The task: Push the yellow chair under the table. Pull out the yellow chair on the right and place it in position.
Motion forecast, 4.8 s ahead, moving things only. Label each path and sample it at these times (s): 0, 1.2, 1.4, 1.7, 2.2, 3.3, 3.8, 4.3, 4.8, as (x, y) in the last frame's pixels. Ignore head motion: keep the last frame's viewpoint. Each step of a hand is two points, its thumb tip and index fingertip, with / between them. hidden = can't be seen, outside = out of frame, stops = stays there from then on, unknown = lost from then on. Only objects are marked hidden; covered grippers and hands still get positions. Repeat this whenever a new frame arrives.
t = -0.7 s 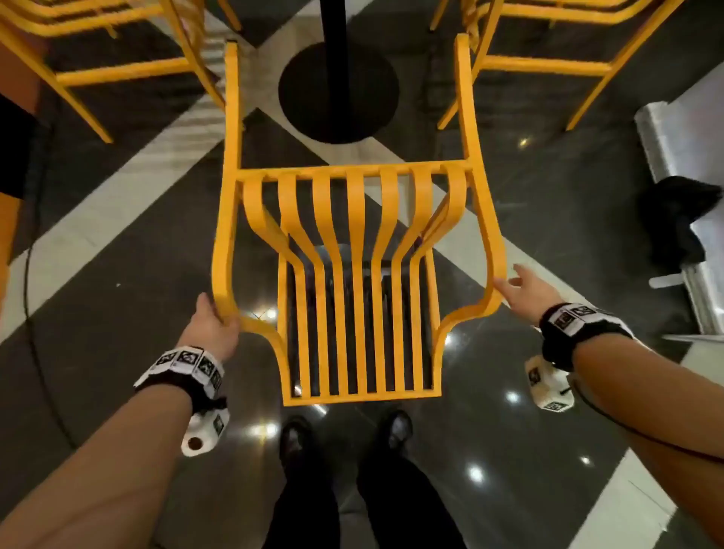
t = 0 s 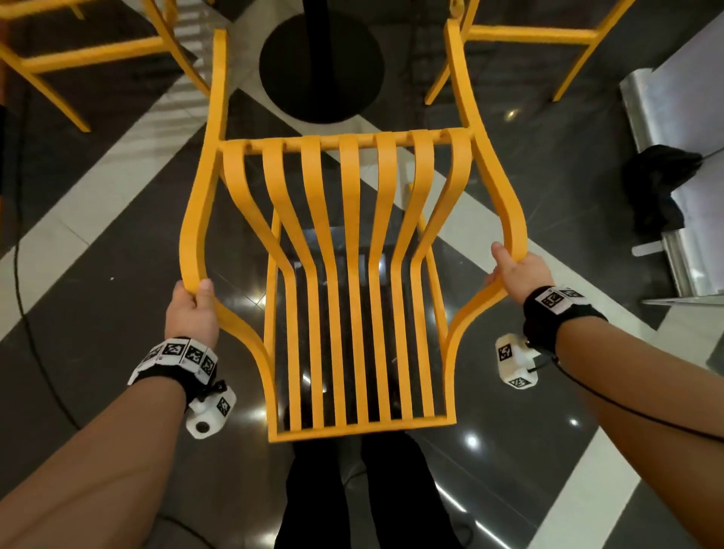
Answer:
yellow slatted armchair: (353, 269) (350, 260) (349, 257) (348, 238) (340, 158) (329, 95) (328, 92) (317, 89) (317, 89)
left hand: (204, 277)/(207, 291) (285, 409)/(274, 398) (294, 417)/(277, 408) (292, 401)/(282, 391) (255, 197)/(248, 232) (203, 13)/(209, 19) (201, 20)/(209, 14) (313, 101)/(319, 14) unknown

